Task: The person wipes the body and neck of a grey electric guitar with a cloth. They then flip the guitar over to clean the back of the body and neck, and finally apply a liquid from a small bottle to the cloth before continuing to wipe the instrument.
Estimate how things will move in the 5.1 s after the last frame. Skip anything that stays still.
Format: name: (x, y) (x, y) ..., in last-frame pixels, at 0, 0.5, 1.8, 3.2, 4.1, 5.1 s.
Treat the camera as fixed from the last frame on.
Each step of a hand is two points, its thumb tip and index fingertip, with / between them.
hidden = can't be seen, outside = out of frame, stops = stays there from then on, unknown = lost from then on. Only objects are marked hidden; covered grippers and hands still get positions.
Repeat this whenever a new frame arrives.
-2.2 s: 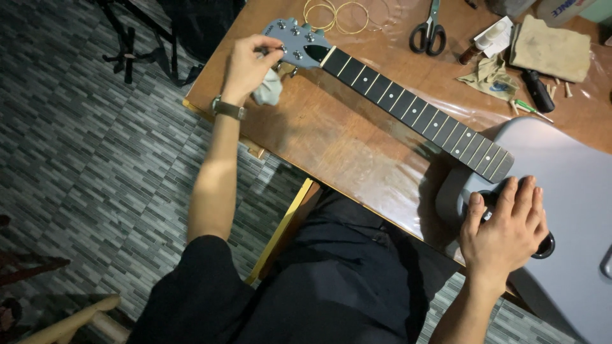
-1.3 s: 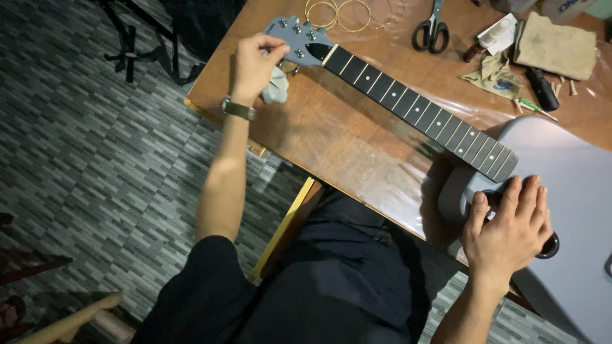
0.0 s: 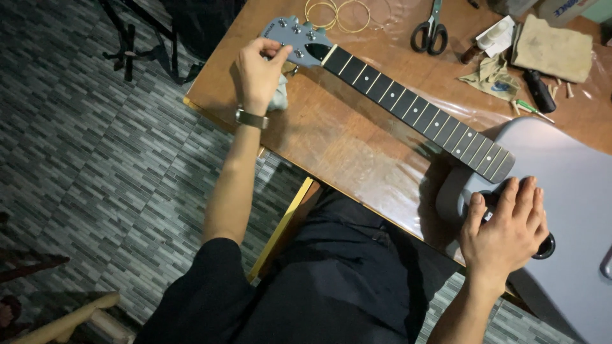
light grey cleaning cloth: (279, 94) (271, 96) (277, 92) (269, 91) (263, 75) (265, 46)
left hand: (290, 48)/(280, 50) (278, 53)/(281, 46) (283, 47)/(283, 50) (272, 53)/(275, 44) (283, 25)/(272, 29) (318, 23)/(322, 2)

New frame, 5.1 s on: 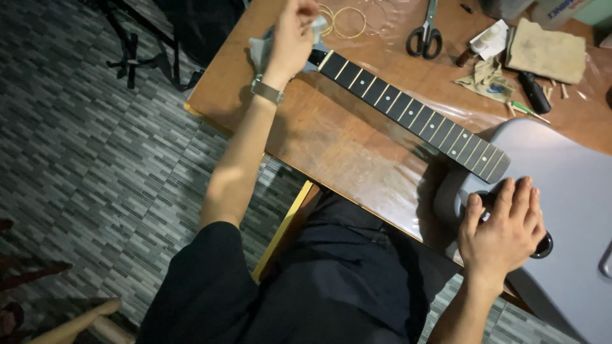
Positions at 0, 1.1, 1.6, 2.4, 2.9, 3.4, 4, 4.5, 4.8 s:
light grey cleaning cloth: (262, 52) (259, 53) (267, 58) (277, 51) (280, 51) (274, 45) (288, 50) (298, 53) (301, 51)
left hand: (314, 30)/(317, 9) (299, 56)/(309, 51) (311, 78)/(320, 50) (320, 79)/(337, 37) (321, 80)/(341, 47) (311, 55)/(318, 53) (330, 76)/(333, 67) (354, 106)/(347, 76) (362, 89)/(355, 60)

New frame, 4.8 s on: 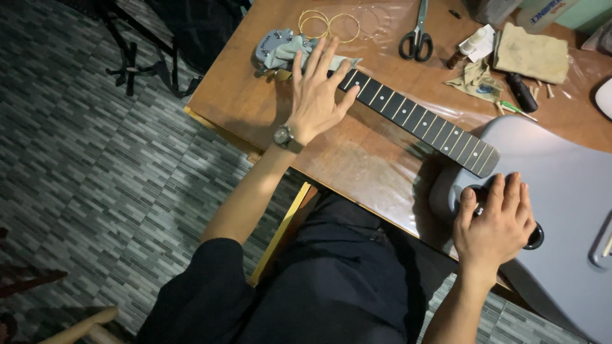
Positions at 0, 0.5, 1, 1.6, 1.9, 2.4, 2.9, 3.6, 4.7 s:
light grey cleaning cloth: (298, 54) (298, 58) (301, 62) (280, 30) (286, 36) (324, 48) (480, 225) (524, 232) outside
left hand: (358, 89)/(350, 63) (362, 95)/(348, 66) (290, 68)/(298, 63) (274, 31)/(287, 23) (284, 25)/(295, 27) (317, 32)/(334, 37) (464, 210)/(484, 204) (407, 123)/(409, 126) (421, 121)/(421, 123)
right hand: (470, 190)/(499, 175) (470, 190)/(499, 176) (469, 189)/(499, 175) (468, 189)/(500, 175) (471, 189)/(500, 175) (473, 189)/(502, 175) (455, 229)/(494, 215) (538, 257)/(541, 241) outside

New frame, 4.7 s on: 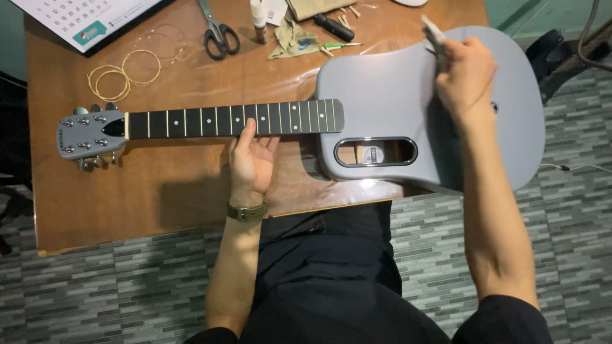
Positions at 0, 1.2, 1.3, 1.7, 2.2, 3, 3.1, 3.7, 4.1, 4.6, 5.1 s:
light grey cleaning cloth: (434, 36) (302, 84) (311, 91) (350, 64) (509, 41) (444, 114) (438, 90) (427, 47) (494, 31) (458, 24) (436, 30)
left hand: (253, 122)/(256, 123) (251, 121)/(254, 117) (251, 122)/(252, 124) (250, 121)/(250, 125) (250, 122)/(248, 138) (245, 125)/(247, 121) (245, 126)/(247, 121) (251, 123)/(247, 136) stops
right hand: (449, 73)/(433, 60) (340, 89)/(315, 81) (345, 90)/(322, 85) (380, 86)/(355, 72) (529, 61)/(518, 43) (448, 162)/(451, 129) (443, 142)/(446, 107) (429, 84)/(418, 73) (487, 59)/(485, 53) (466, 45)/(464, 43) (446, 55)/(442, 53)

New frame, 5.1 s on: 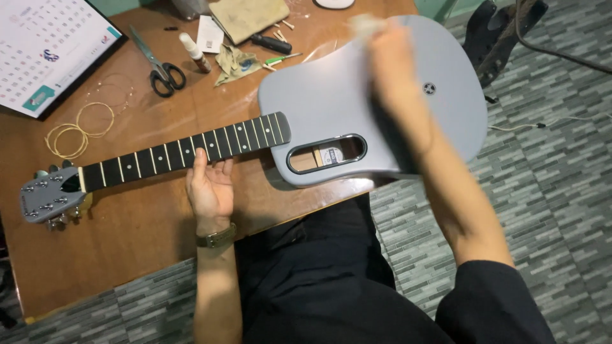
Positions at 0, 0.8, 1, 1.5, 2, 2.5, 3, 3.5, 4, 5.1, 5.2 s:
light grey cleaning cloth: (363, 29) (417, 109) (412, 76) (421, 113) (404, 59) (407, 128) (385, 22) (393, 49) (396, 59) (336, 148) (295, 175)
left hand: (201, 152)/(202, 165) (203, 155)/(208, 167) (203, 155)/(209, 162) (201, 156)/(203, 155) (206, 154)/(209, 165) (207, 153)/(212, 161) (207, 153)/(212, 159) (206, 153)/(212, 159) (207, 154)/(215, 159) (243, 190)/(239, 184) (257, 193)/(259, 184)
right hand: (379, 49)/(375, 48) (427, 147)/(417, 130) (425, 105)/(413, 101) (435, 146)/(427, 126) (417, 91)/(403, 79) (413, 155)/(411, 144) (392, 52)/(384, 39) (413, 86)/(397, 75) (416, 100)/(397, 77) (337, 188)/(334, 166) (319, 198)/(307, 181)

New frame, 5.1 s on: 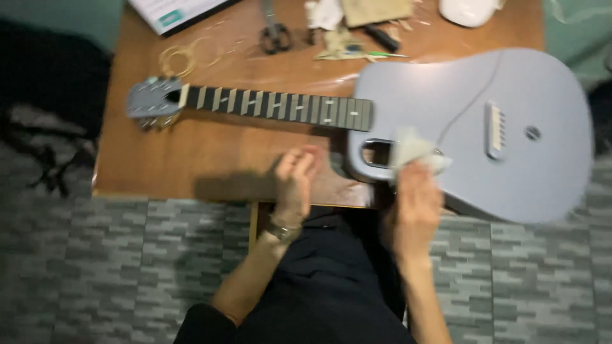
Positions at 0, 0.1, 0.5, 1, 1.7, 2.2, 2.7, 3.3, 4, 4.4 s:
light grey cleaning cloth: (416, 153) (366, 160) (328, 182) (301, 183) (329, 138) (219, 108) (240, 113) (333, 135) (334, 144) (381, 155)
left hand: (310, 154)/(308, 148) (320, 162)/(325, 156) (323, 161)/(322, 157) (296, 183)/(301, 166) (284, 121)/(322, 106) (185, 109)/(208, 86) (196, 118)/(210, 99) (339, 141)/(332, 144) (372, 156)/(366, 137) (397, 193)/(390, 166)
right hand: (398, 191)/(407, 168) (378, 191)/(375, 170) (344, 172)/(338, 166) (320, 176)/(323, 179) (384, 143)/(415, 113) (378, 144)/(408, 114) (378, 146)/(409, 116) (378, 144)/(408, 115) (376, 144)/(410, 116) (418, 142)/(420, 123)

